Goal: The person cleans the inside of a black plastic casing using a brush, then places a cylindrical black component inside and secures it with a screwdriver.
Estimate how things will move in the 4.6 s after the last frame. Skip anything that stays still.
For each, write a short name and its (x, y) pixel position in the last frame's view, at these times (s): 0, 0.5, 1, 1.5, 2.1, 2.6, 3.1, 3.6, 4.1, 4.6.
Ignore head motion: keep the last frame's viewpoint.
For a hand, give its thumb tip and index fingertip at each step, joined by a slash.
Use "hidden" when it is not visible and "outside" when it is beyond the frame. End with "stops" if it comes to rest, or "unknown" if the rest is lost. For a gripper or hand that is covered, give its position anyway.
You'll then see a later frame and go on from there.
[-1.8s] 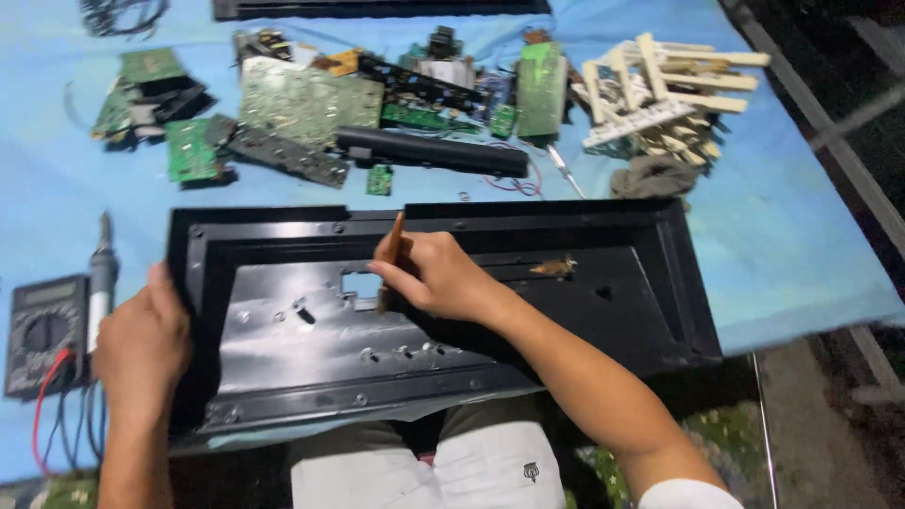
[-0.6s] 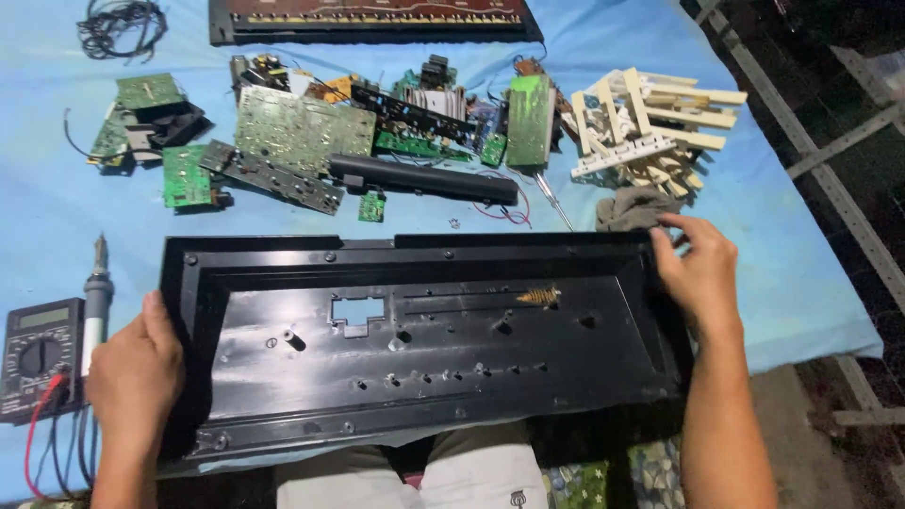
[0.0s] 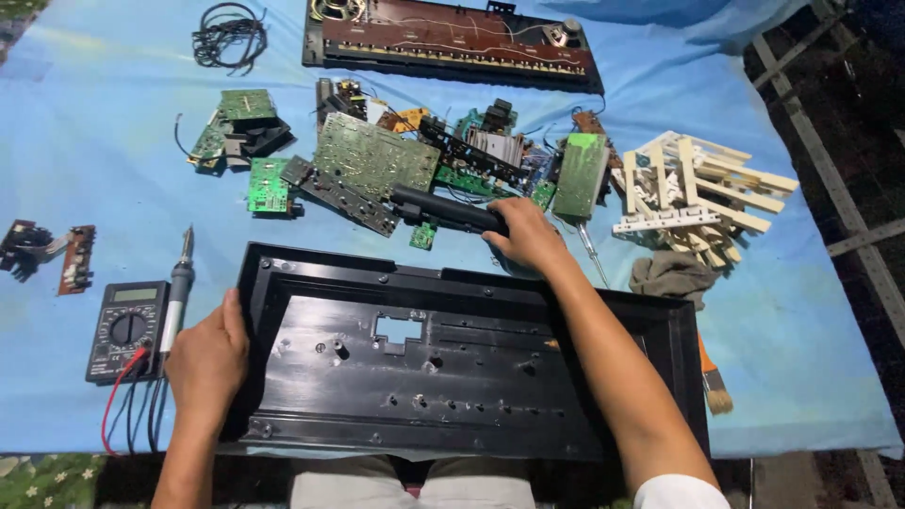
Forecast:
black cylindrical plastic component: (460, 213) (477, 222) (449, 344) (447, 336) (453, 327) (451, 325) (448, 325) (447, 327) (447, 328) (454, 332)
left hand: (231, 298)/(236, 324) (224, 310)/(232, 321) (226, 317)/(216, 318) (410, 374)/(388, 339) (465, 391)/(427, 343) (467, 385)/(432, 339) (468, 379)/(438, 332) (456, 371)/(429, 326) (457, 372)/(436, 327) (458, 375)/(436, 331)
right hand: (490, 238)/(491, 209) (519, 241)/(520, 213) (499, 358)/(492, 329) (493, 356)/(488, 327) (496, 352)/(489, 324) (499, 345)/(489, 322) (498, 347)/(487, 323) (499, 348)/(487, 325) (497, 348)/(487, 326) (520, 359)/(517, 326)

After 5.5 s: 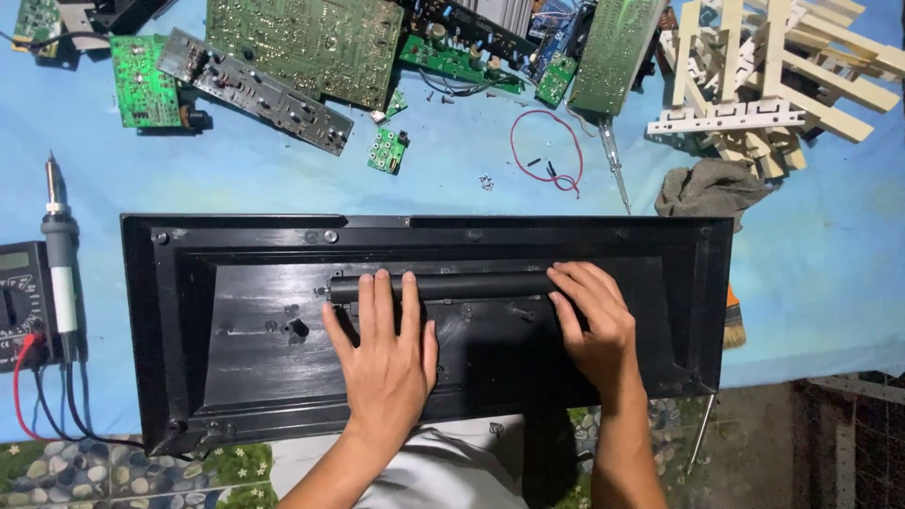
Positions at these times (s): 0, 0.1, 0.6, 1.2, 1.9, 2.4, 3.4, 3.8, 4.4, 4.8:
black cylindrical plastic component: (441, 287) (440, 287) (439, 288) (447, 289) (445, 287) (459, 285) (454, 287) (457, 283) (461, 281) (461, 275)
left hand: (430, 322)/(407, 276) (432, 325)/(406, 276) (430, 326)/(410, 276) (422, 331)/(415, 275) (422, 332)/(413, 275) (416, 339)/(420, 273) (442, 330)/(455, 270) (447, 318)/(463, 261) (460, 325)/(457, 270) (462, 340)/(452, 282)
right hand: (553, 297)/(552, 275) (553, 298)/(552, 274) (554, 299)/(551, 277) (556, 304)/(558, 279) (558, 302)/(559, 278) (588, 304)/(600, 280) (590, 308)/(606, 283) (593, 306)/(604, 283) (593, 309)/(607, 285) (602, 309)/(612, 285)

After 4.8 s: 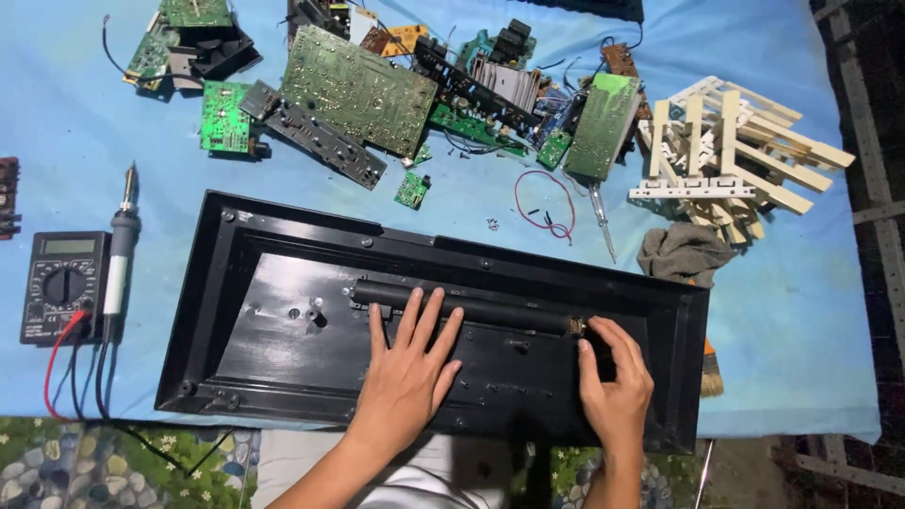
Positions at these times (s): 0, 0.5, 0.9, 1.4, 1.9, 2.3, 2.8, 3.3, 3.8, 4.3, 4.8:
small clear-handled screwdriver: (601, 219) (601, 219) (601, 219) (590, 202) (610, 194) (514, 214) (513, 217) (548, 215) (563, 311) (566, 312) (571, 312)
tiny metal screw: hidden hidden hidden hidden hidden hidden (492, 226) (529, 217) (544, 312) stops
left hand: (461, 364)/(457, 309) (450, 365)/(451, 311) (444, 367)/(448, 314) (444, 362)/(450, 308) (442, 362)/(448, 309) (442, 365)/(447, 310) (445, 365)/(449, 311) (447, 366)/(451, 312) (448, 368)/(452, 313) stops
right hand: (585, 347)/(594, 326) (631, 344)/(645, 325) (666, 305)/(679, 286) (593, 206)/(607, 191) (601, 199)/(616, 188) (499, 220)/(499, 215) (499, 231)/(499, 221) (533, 219)/(535, 215) (558, 320)/(554, 312) (549, 310)/(550, 307) (549, 315)/(549, 316)

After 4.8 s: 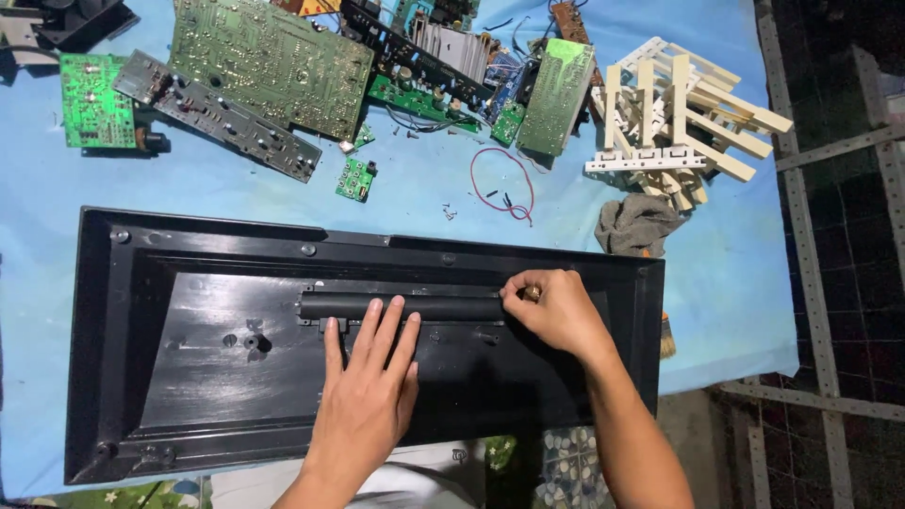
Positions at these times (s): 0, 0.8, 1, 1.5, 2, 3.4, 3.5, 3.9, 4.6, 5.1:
small clear-handled screwdriver: (532, 294) (525, 421) (519, 422) (512, 430) (546, 338) (539, 281) (538, 281) (543, 279) (534, 285) (541, 281)
tiny metal screw: (502, 294) (471, 408) (469, 403) (461, 385) (504, 320) (505, 291) stops
left hand: (415, 372)/(413, 315) (462, 401)/(464, 404) (461, 400)/(468, 424) (450, 383)/(454, 414) (437, 350)/(433, 348) (401, 324)/(423, 293) (403, 324)/(424, 293) (412, 317)/(427, 292) stops
right hand: (511, 300)/(510, 300) (479, 426)/(480, 420) (472, 421)/(473, 415) (463, 417)/(463, 395) (516, 326)/(517, 318) (513, 297)/(519, 295) (514, 296)/(520, 296) (514, 295)/(513, 296) stops

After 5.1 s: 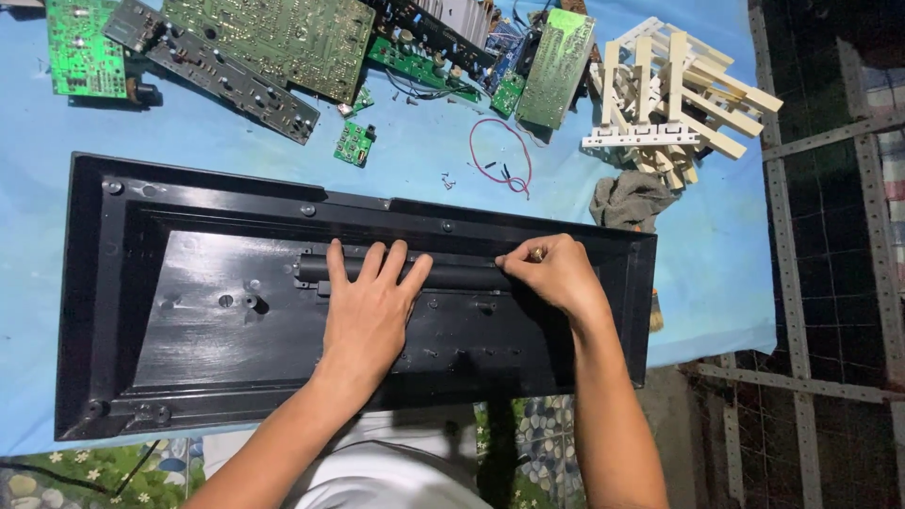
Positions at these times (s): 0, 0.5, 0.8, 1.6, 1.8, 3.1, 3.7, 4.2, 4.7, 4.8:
left hand: (404, 290)/(420, 262) (405, 286)/(420, 261) (403, 287)/(420, 261) (470, 287)/(476, 258) stops
right hand: (509, 269)/(506, 271) (507, 269)/(506, 270) (510, 269)/(506, 268) (512, 269)/(507, 269) (512, 269)/(507, 267) (551, 235)/(542, 232) (542, 234)/(536, 229) (527, 231)/(529, 197) (521, 247)/(518, 211) (518, 245)/(515, 209)

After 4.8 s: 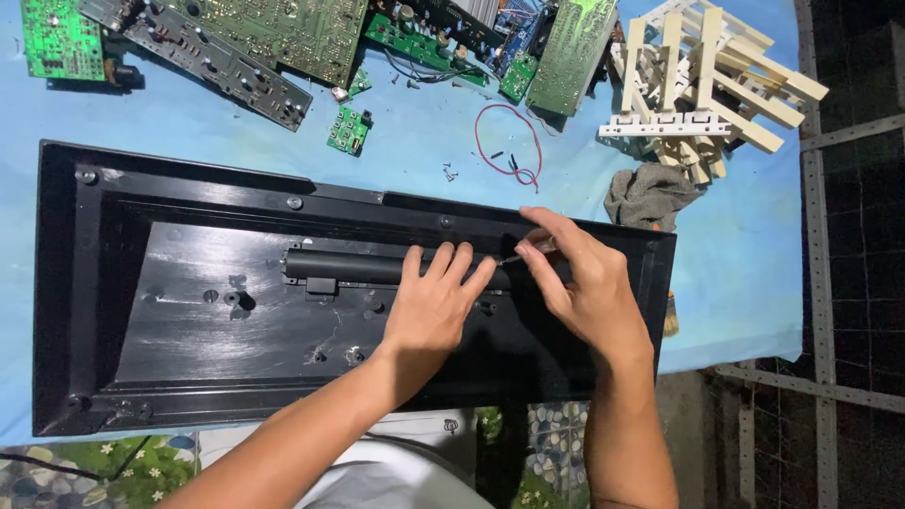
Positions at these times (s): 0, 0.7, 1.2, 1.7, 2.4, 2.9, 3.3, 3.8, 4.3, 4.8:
right hand: (525, 247)/(523, 209) (527, 240)/(531, 197) (528, 244)/(531, 190) (527, 250)/(520, 205) (527, 245)/(527, 193) (529, 248)/(540, 202) (529, 248)/(547, 198) (527, 246)/(546, 198) (531, 246)/(543, 199) (533, 250)/(544, 210)

